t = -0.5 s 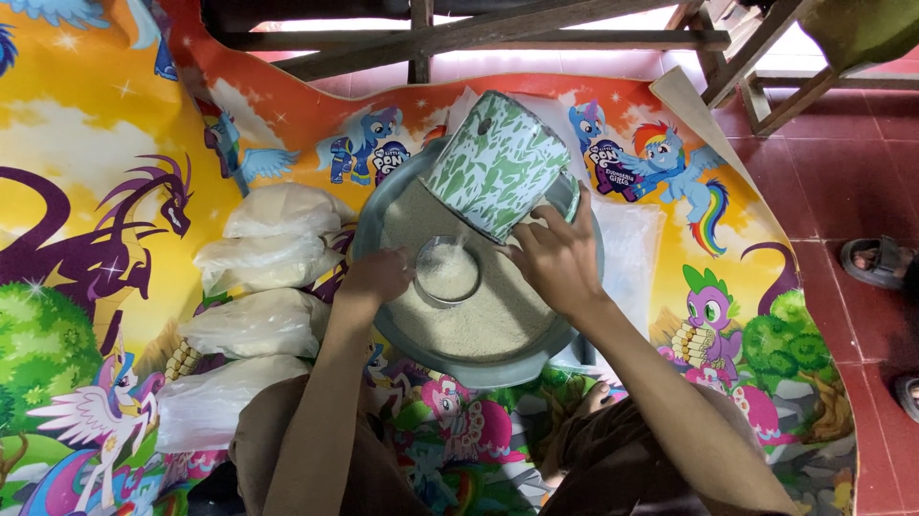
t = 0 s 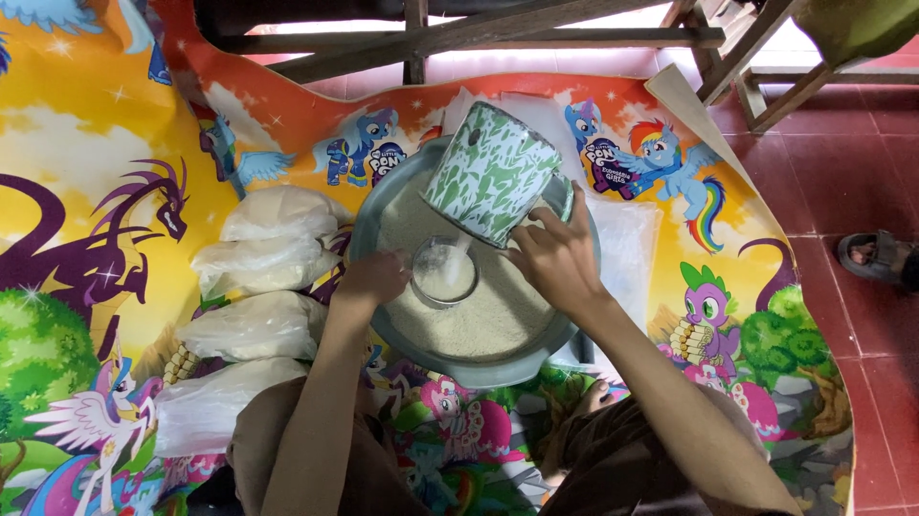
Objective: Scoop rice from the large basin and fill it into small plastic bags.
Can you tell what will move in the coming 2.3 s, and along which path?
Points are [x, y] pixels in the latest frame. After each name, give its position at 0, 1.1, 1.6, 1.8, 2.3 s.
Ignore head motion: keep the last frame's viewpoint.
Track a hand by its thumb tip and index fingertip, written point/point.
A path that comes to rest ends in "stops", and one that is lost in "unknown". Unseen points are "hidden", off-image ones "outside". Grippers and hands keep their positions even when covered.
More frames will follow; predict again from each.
green and white marbled mug: [492, 173] [524, 265] [520, 269] [529, 262] [533, 212]
right hand: [497, 243]/[518, 239] [539, 302]/[536, 301] [531, 310]/[537, 300] [532, 310]/[544, 291] [521, 264]/[543, 247]

